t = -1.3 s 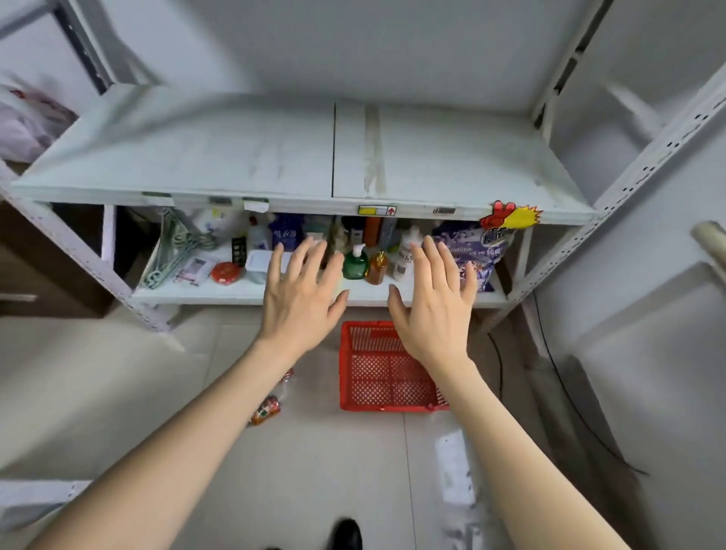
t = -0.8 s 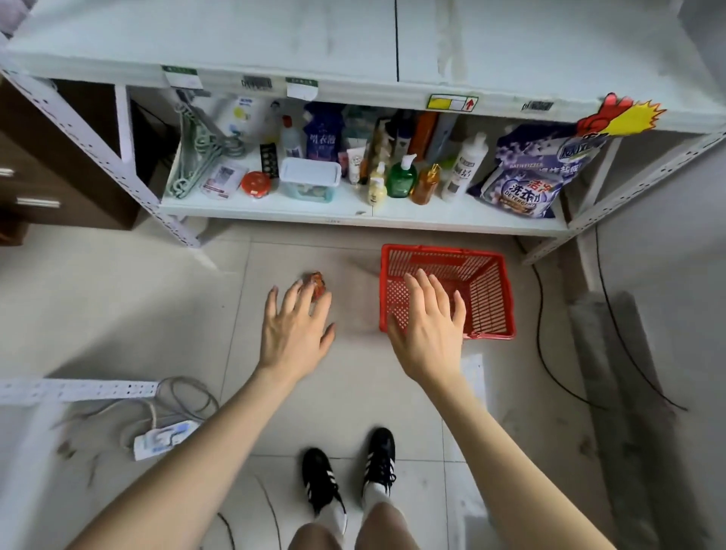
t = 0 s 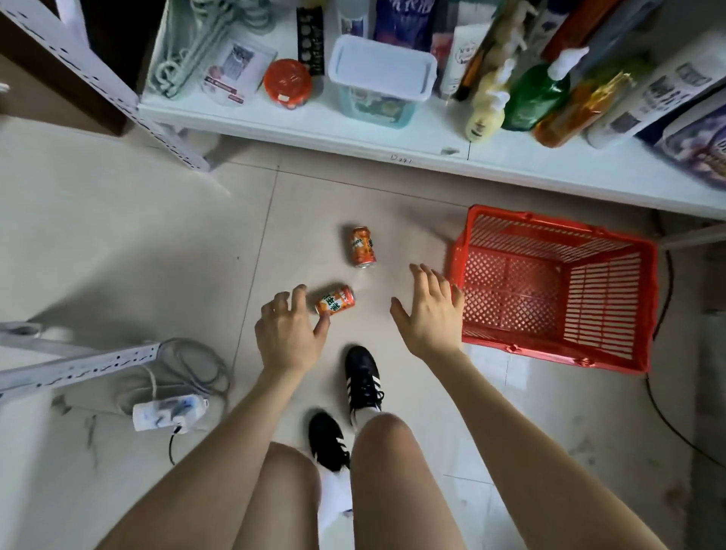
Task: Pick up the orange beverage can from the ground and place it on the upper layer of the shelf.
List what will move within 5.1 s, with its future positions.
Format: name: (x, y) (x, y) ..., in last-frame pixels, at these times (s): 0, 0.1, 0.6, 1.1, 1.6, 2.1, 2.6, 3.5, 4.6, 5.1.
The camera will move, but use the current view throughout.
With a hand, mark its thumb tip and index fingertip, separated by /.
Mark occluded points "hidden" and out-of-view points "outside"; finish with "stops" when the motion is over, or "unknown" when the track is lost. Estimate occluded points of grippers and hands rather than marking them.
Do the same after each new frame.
orange Mirinda soda can: (335, 301) (335, 301) (335, 301) (335, 298) (335, 292) (331, 287) (324, 284) (310, 264) hidden hidden
orange Mirinda soda can: (362, 246) (362, 246) (362, 246) (363, 245) (363, 250) (370, 279) (367, 277) (415, 257) hidden hidden
left hand: (325, 322)/(303, 301) (330, 319)/(307, 301) (335, 305)/(314, 302) (333, 289)/(333, 302) (338, 278)/(325, 288) (334, 279)/(326, 277) (334, 282)/(322, 268) (341, 265)/(303, 207) unknown
right hand: (395, 299)/(416, 270) (387, 289)/(407, 263) (370, 280)/(385, 261) (359, 255)/(377, 243) (355, 255)/(371, 245) (363, 285)/(374, 276) (360, 288)/(369, 274) (392, 286)/(422, 240) unknown

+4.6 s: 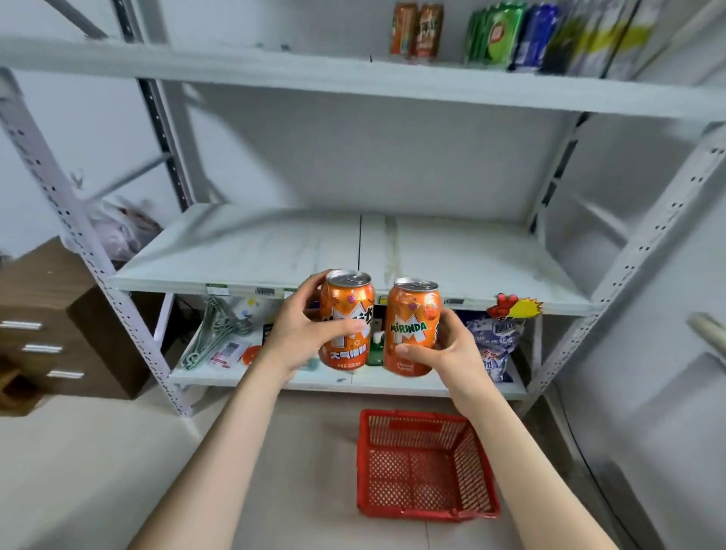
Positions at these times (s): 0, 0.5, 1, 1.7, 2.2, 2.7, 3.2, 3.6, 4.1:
orange Mirinda soda can: (346, 320) (419, 214) (432, 94) outside (414, 21) (408, 34) stops
orange Mirinda soda can: (412, 328) (487, 223) (498, 100) (478, 3) (454, 13) (441, 38) (440, 36) (434, 38) (433, 37)
left hand: (369, 331)/(341, 274) (447, 215)/(419, 162) (459, 92)/(437, 47) outside (425, 14)/outside (419, 27)/(408, 2) (414, 41)/(407, 15) (411, 42)/(405, 19) (410, 42)/(402, 21)
right hand: (395, 351)/(416, 313) (471, 245)/(492, 207) (486, 113)/(504, 83) (470, 12)/outside (441, 20)/(453, 1) (431, 42)/(444, 24) (433, 41)/(442, 25) (428, 40)/(439, 26) (426, 41)/(439, 30)

